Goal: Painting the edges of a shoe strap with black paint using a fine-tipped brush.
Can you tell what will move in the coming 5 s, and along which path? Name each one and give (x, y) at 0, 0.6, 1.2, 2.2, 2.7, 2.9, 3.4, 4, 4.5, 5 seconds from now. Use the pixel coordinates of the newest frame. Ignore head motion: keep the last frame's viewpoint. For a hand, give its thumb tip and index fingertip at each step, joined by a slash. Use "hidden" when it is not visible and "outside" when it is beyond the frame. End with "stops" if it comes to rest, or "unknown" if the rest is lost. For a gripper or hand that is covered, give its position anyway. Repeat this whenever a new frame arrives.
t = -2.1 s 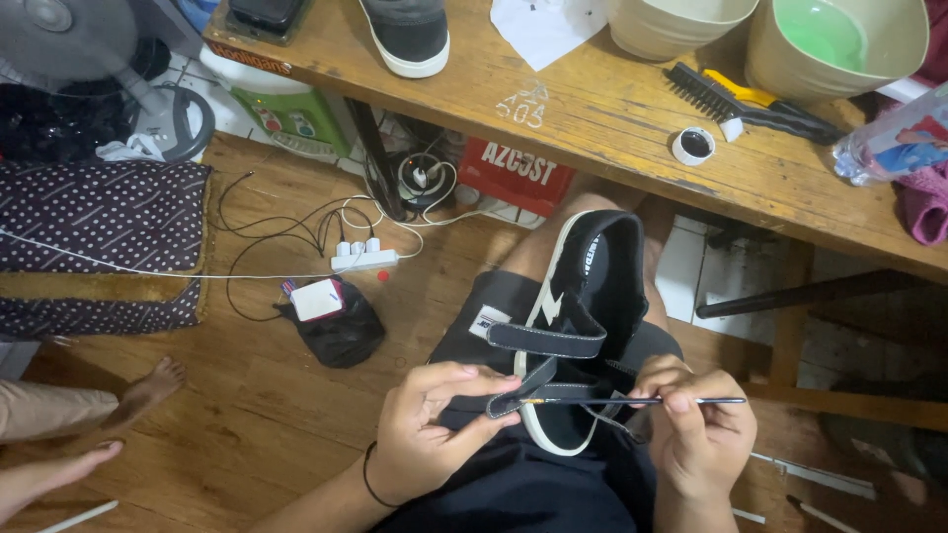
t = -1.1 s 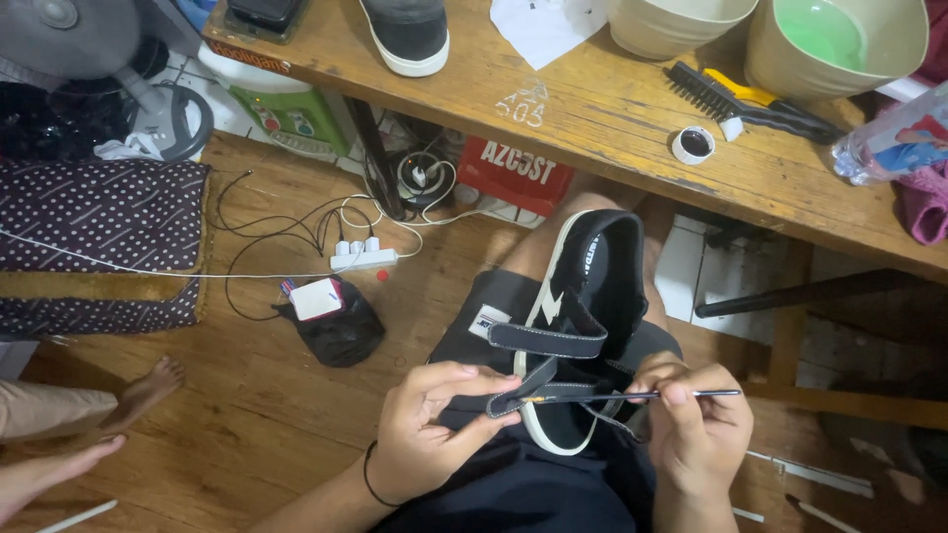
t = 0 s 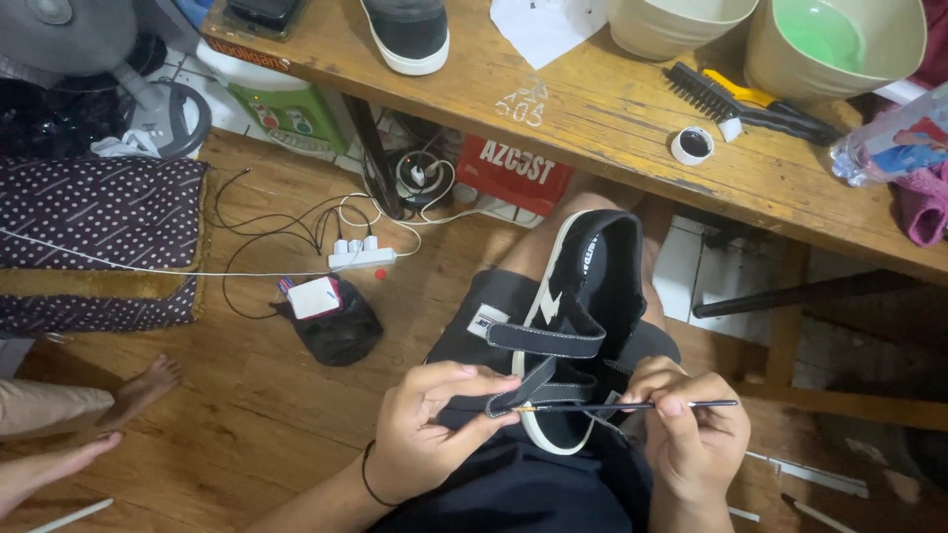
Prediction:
thin black paintbrush: (622, 407) (620, 404) (625, 406) (622, 399) (626, 413) (626, 421) (634, 407) (628, 406) (629, 408) (646, 402)
right hand: (662, 398)/(663, 408) (661, 394)/(663, 403) (664, 395)/(666, 405) (657, 395)/(659, 404) (651, 418)/(659, 414) (647, 429)/(661, 427) (664, 413)/(682, 410) (654, 408)/(675, 408) (656, 410)/(676, 410) (684, 401)/(702, 398)

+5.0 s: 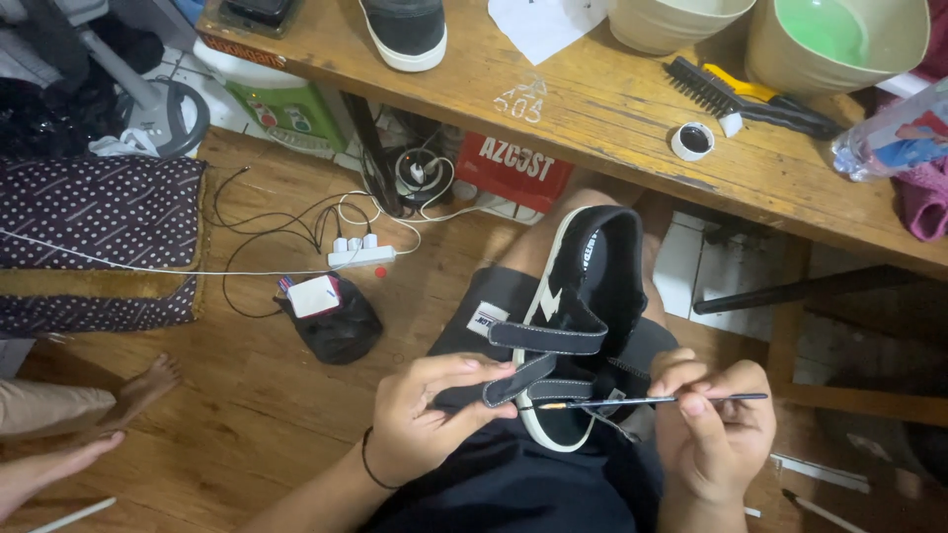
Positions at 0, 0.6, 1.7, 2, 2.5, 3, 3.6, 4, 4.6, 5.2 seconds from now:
thin black paintbrush: (646, 400) (638, 397) (633, 396) (840, 252) (772, 148) (834, 196) (651, 396) (643, 394) (648, 394) (656, 394)
black sneaker with velcro straps: (581, 326) (585, 326) (587, 324) stops
left hand: (507, 402)/(475, 368) (512, 403)/(490, 379) (525, 413)/(498, 386) (519, 406)/(498, 385) (521, 404)/(493, 372) (525, 409)/(498, 382) (528, 415)/(500, 388) stops
right hand: (685, 399)/(703, 396) (674, 397)/(690, 395) (669, 393)/(688, 393) (844, 247)/(884, 273) (796, 149)/(799, 158) (874, 219)/(891, 241) (685, 395)/(703, 395) (671, 389)/(692, 393) (682, 391)/(700, 392) (688, 392)/(709, 395)

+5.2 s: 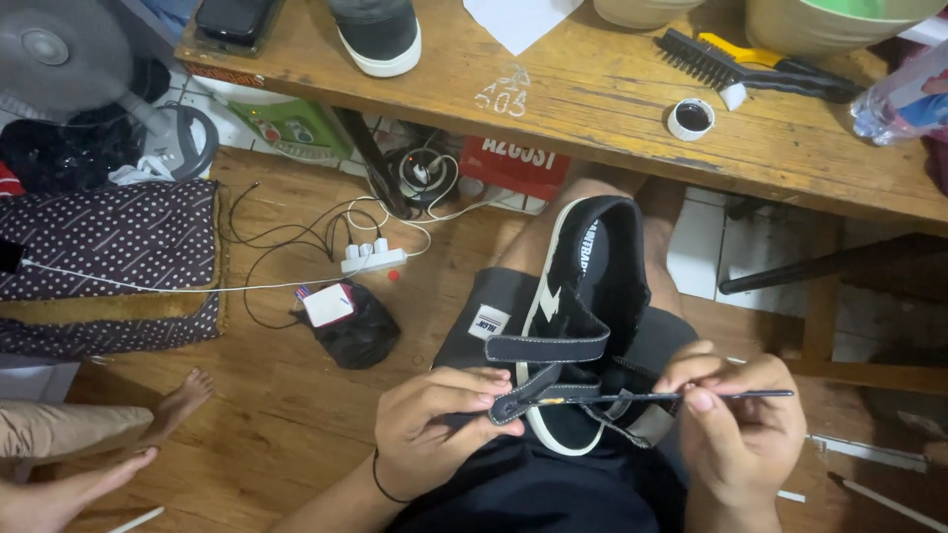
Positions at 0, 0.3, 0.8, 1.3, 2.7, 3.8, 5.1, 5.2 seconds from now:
thin black paintbrush: (656, 395) (657, 394) (645, 402) (648, 403) (639, 394) (644, 393) (677, 377) (752, 339)
right hand: (690, 392)/(713, 394) (691, 393)/(712, 393) (675, 395)/(699, 397) (678, 399)/(701, 398) (673, 375)/(692, 380) (676, 375)/(696, 381) (728, 359)/(746, 366) (813, 330)/(833, 345)

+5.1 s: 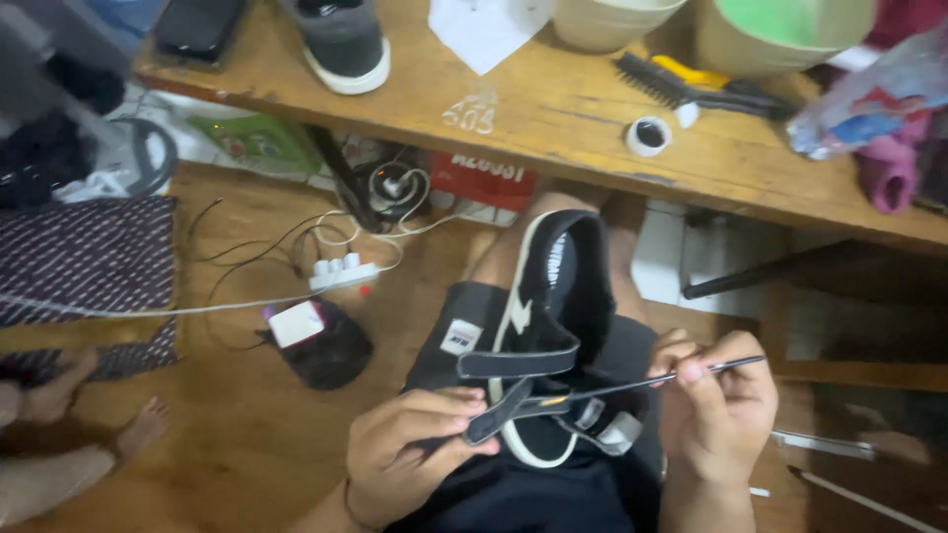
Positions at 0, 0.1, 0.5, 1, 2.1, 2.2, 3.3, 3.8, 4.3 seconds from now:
thin black paintbrush: (644, 383) (712, 344) (752, 163) (754, 151) (615, 407) (611, 405) (626, 404) (618, 405) (617, 407)
left hand: (500, 447)/(467, 424) (499, 446)/(465, 422) (497, 432)/(466, 414) (494, 431)/(460, 409) (482, 434)/(450, 412) stops
right hand: (691, 364)/(707, 370) (765, 333)/(784, 347) (775, 158)/(783, 173) (781, 142)/(794, 157) (654, 394)/(667, 397) (648, 396)/(664, 397) (662, 395)/(679, 393) (651, 395)/(668, 394) (649, 397)/(667, 396)

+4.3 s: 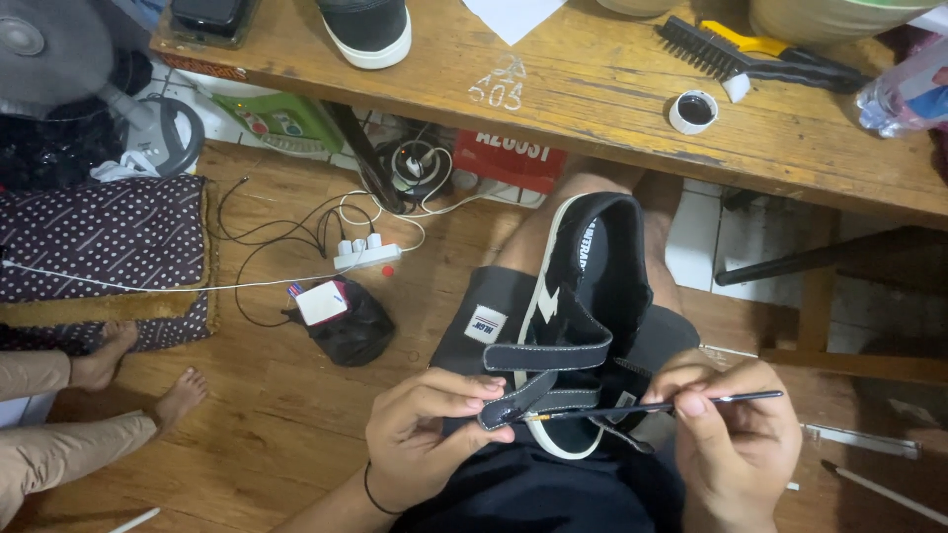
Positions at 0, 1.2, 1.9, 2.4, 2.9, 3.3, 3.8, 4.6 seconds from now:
thin black paintbrush: (649, 407) (650, 405) (659, 403) (660, 401) (650, 402) (854, 255) (783, 138) (819, 316)
right hand: (685, 398)/(705, 397) (691, 393)/(707, 393) (699, 393)/(717, 395) (699, 392)/(715, 395) (694, 393)/(708, 394) (898, 259)/(930, 288) (808, 130)/(820, 145) (842, 322)/(851, 335)

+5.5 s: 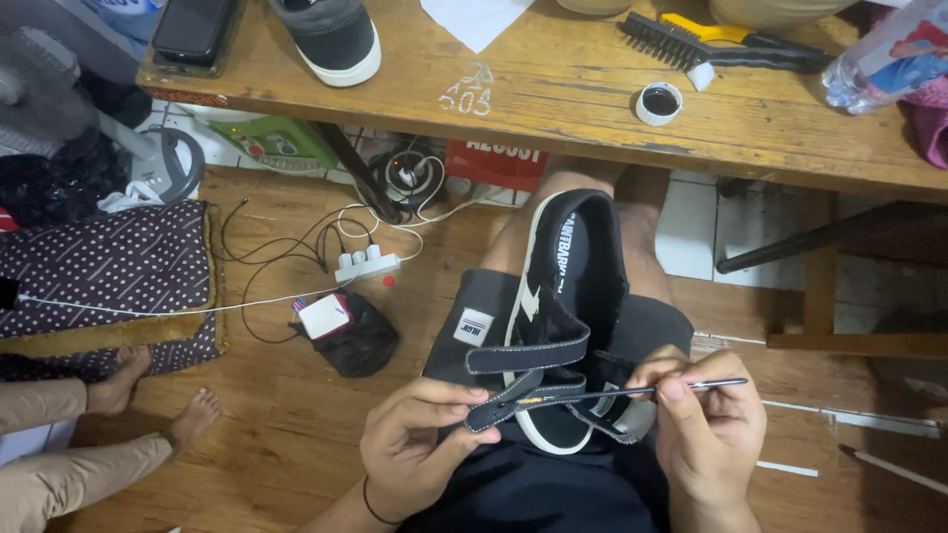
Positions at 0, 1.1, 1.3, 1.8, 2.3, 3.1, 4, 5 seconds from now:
left hand: (497, 430)/(459, 419) (500, 434)/(471, 429) stops
right hand: (670, 383)/(680, 388) (677, 395)/(693, 399) (675, 393)/(691, 399) (680, 388)/(692, 393) (673, 376)/(688, 387) (665, 347)/(685, 370) (672, 353)/(693, 382) (676, 361)/(695, 391)

